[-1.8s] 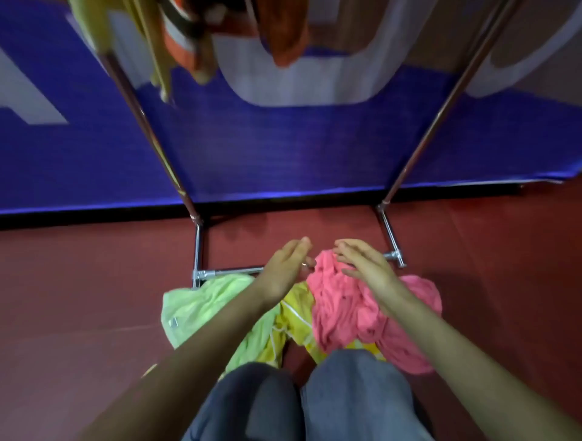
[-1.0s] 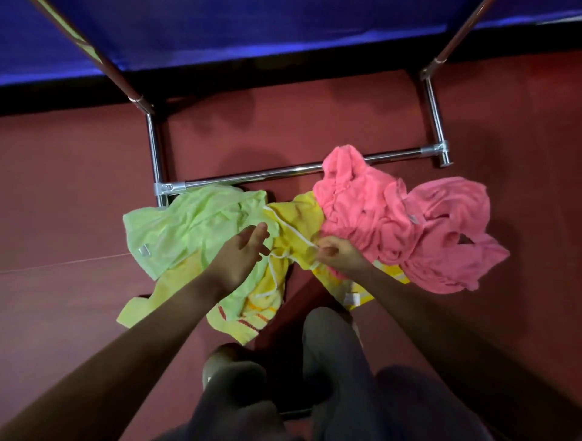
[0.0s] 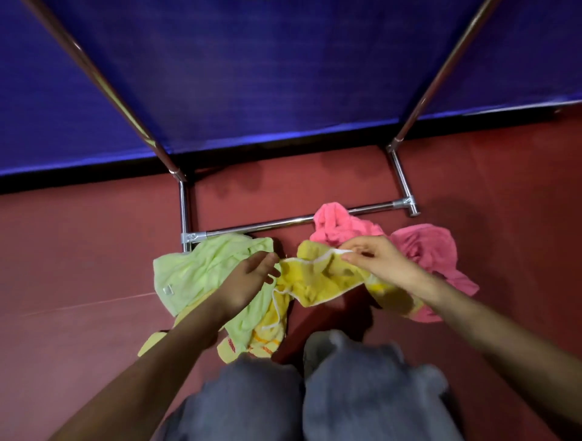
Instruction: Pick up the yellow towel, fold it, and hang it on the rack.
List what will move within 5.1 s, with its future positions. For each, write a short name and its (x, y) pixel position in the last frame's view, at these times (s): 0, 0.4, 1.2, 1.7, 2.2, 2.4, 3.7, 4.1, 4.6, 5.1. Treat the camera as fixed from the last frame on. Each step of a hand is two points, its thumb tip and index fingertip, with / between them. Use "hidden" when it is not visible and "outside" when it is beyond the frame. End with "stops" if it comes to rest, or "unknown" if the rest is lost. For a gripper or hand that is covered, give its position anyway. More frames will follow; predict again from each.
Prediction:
yellow towel with white patterned border: (316, 277) (328, 314) outside hidden hidden hidden outside outside outside outside
left hand: (275, 248)/(286, 255) (358, 249)/(365, 257) unknown
right hand: (342, 257)/(335, 251) (349, 227)/(338, 225) outside/(451, 389) unknown

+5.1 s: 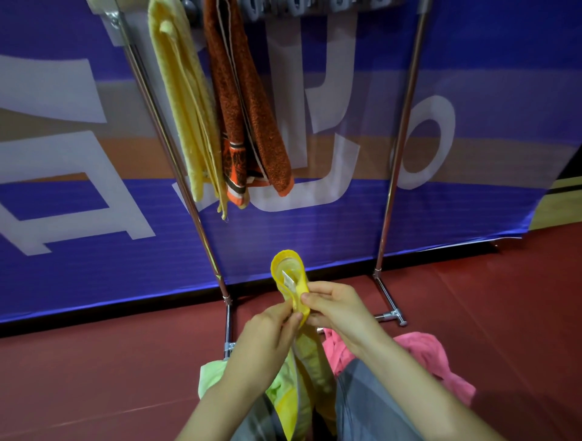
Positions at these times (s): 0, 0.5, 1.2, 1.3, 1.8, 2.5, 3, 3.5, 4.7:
yellow towel with white patterned border: (311, 359) (313, 360) (313, 360) (310, 362) (295, 353) (307, 331) (309, 342) (298, 369) (292, 370)
left hand: (306, 311)/(308, 317) (310, 325)/(310, 314) (299, 308)/(298, 319) (295, 305)/(291, 316) (258, 292)/(253, 300) (205, 211)/(198, 230) (218, 222)/(216, 236) (242, 267)/(245, 286) (246, 268)/(251, 269)
right hand: (299, 295)/(290, 293) (301, 298)/(293, 293) (306, 311)/(304, 304) (311, 317)/(308, 309) (337, 280)/(350, 279) (358, 185)/(370, 176) (345, 207)/(366, 208) (312, 256)/(331, 260) (294, 271)/(295, 272)

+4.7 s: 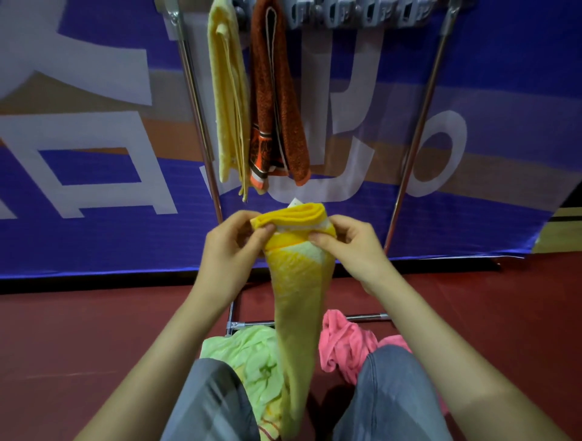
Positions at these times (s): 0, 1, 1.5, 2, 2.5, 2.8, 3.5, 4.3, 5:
yellow towel with white patterned border: (298, 309) (283, 294) (276, 308) (310, 328) (292, 310) (314, 311) (344, 235) (351, 115) (316, 108)
left hand: (270, 225)/(274, 225) (298, 165)/(285, 178) (252, 198)/(241, 193) (325, 261)/(317, 283) (294, 225)/(283, 252) (300, 225)/(307, 247) (366, 138)/(380, 158) (349, 21)/(366, 34) unknown
right hand: (307, 236)/(309, 234) (290, 284)/(283, 269) (295, 324)/(291, 316) (303, 294)/(291, 288) (336, 302)/(305, 307) (319, 256)/(288, 260) (386, 148)/(345, 164) (371, 30)/(351, 48) outside/(308, 12)

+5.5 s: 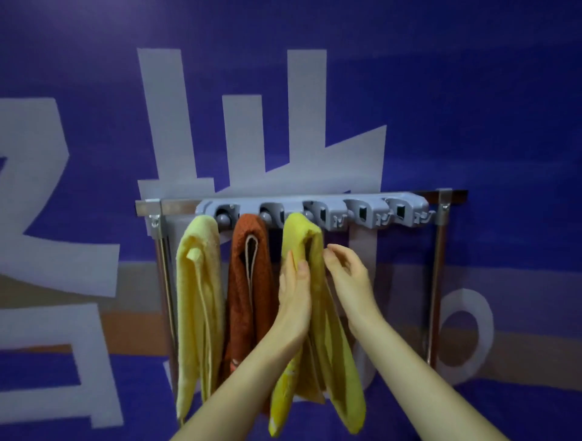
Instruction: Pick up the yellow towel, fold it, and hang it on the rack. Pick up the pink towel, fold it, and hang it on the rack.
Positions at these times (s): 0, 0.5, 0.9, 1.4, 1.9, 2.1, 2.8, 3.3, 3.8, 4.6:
yellow towel with white patterned border: (312, 342) (311, 405) stops
right hand: (325, 251)/(322, 244) outside outside outside outside outside outside outside outside outside

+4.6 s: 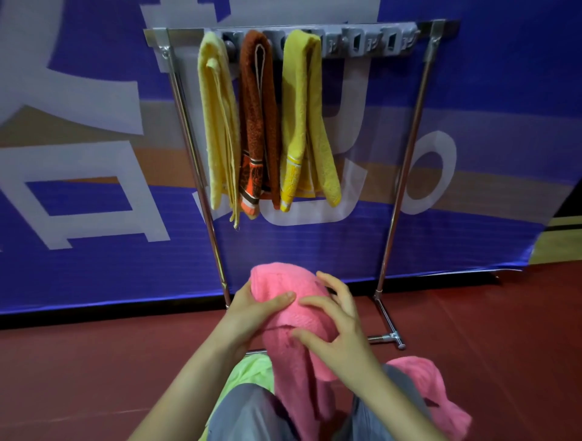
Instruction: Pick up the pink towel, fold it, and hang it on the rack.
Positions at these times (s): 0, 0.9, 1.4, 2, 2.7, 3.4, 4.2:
bright pink towel: (293, 341) (318, 378) (303, 372) (291, 364) (280, 349) (310, 404) (305, 417)
left hand: (295, 296)/(288, 278) (296, 308)/(288, 324) (277, 276)/(274, 300) (249, 259)/(247, 287) (208, 248)/(220, 268) (305, 323)/(306, 341) (302, 326)/(308, 343)
right hand: (287, 334)/(292, 303) (295, 291)/(295, 299) (301, 304)/(297, 305) (307, 332)/(323, 346) (353, 349)/(355, 354) (312, 334)/(315, 326) (303, 343)/(309, 343)

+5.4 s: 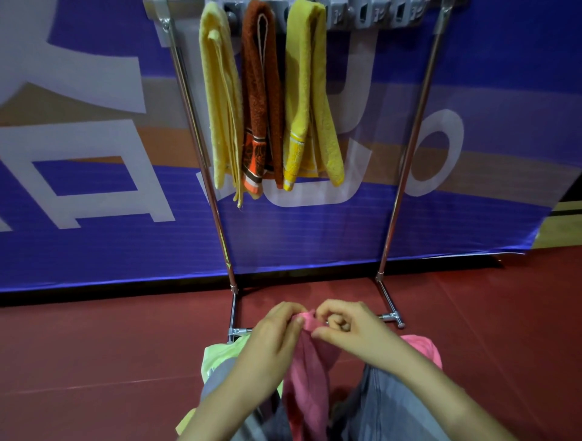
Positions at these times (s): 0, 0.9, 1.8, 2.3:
bright pink towel: (307, 382) (307, 375) (294, 355) (288, 341)
left hand: (306, 316)/(314, 320) (299, 315)/(302, 314) (242, 260)/(247, 255) (231, 252)/(233, 253)
right hand: (309, 332)/(321, 329) (325, 349)/(338, 351) (339, 299)/(358, 306) (337, 254)/(338, 256)

